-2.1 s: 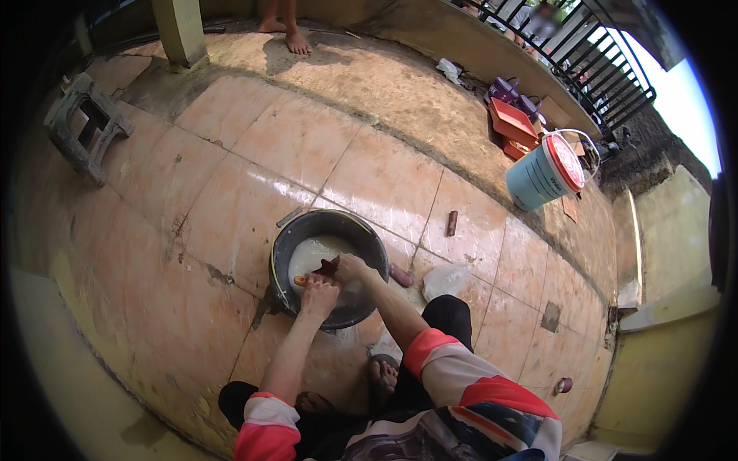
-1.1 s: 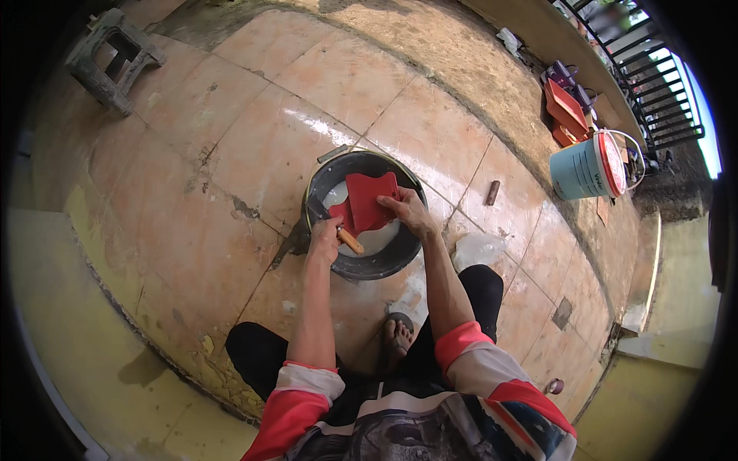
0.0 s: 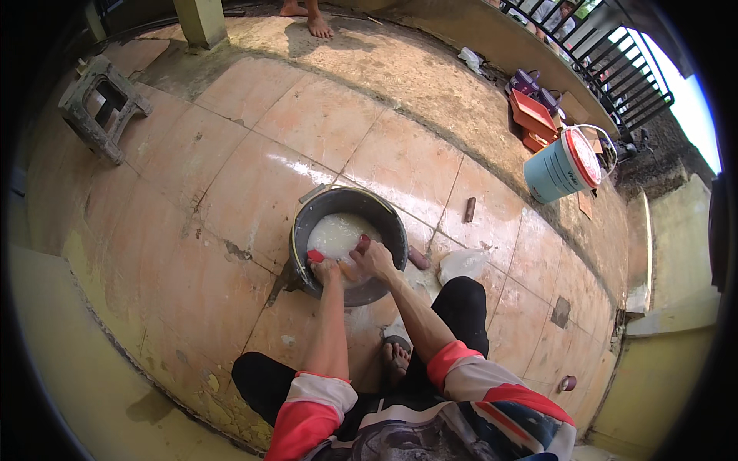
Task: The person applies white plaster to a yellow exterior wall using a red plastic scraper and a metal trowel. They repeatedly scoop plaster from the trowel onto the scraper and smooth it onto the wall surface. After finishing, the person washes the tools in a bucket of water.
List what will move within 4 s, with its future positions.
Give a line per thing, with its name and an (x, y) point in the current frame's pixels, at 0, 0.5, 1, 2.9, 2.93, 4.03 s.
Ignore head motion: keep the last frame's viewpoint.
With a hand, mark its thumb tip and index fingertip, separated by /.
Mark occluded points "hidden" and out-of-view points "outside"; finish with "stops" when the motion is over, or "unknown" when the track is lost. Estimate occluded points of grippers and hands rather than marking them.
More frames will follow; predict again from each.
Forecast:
left hand: (324, 259)/(313, 255) (343, 260)/(339, 245) (351, 276)/(354, 255) unknown
right hand: (357, 253)/(360, 252) (360, 243)/(360, 232) (364, 244)/(370, 239) outside unknown

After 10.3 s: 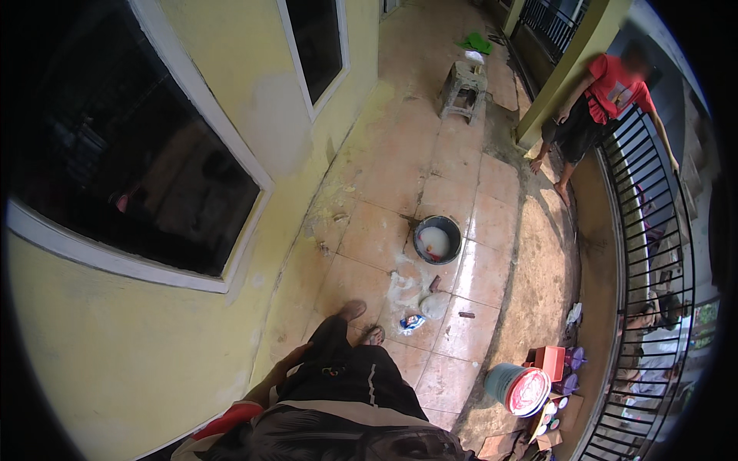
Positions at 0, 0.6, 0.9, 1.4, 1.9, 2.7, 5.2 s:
left hand: (304, 342)/(304, 346) (309, 366)/(308, 363) (283, 372)/(283, 367) (291, 392)/(296, 386) (281, 377)/(284, 372) (270, 372)/(271, 367) unknown
right hand: (394, 377)/(396, 379) (377, 372)/(379, 372) (367, 383)/(373, 383) (348, 395)/(358, 389) (338, 403)/(344, 401) (346, 429)/(347, 428) outside

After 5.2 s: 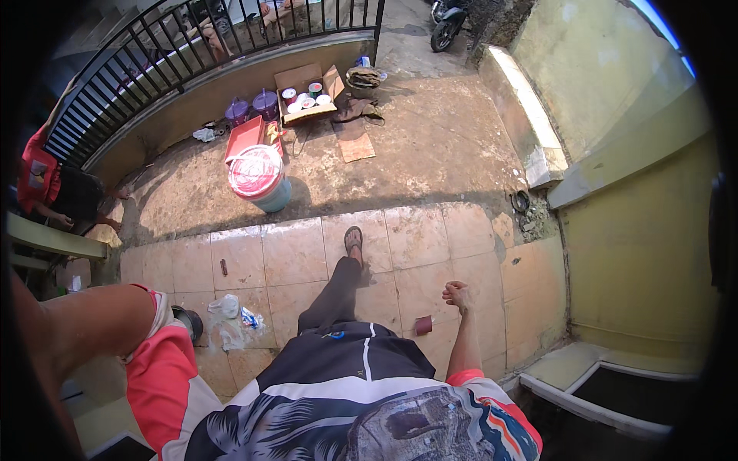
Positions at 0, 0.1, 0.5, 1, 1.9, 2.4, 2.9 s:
right hand: (447, 284)/(446, 283) (448, 259)/(446, 259) (434, 206)/(432, 211) outside outside outside outside

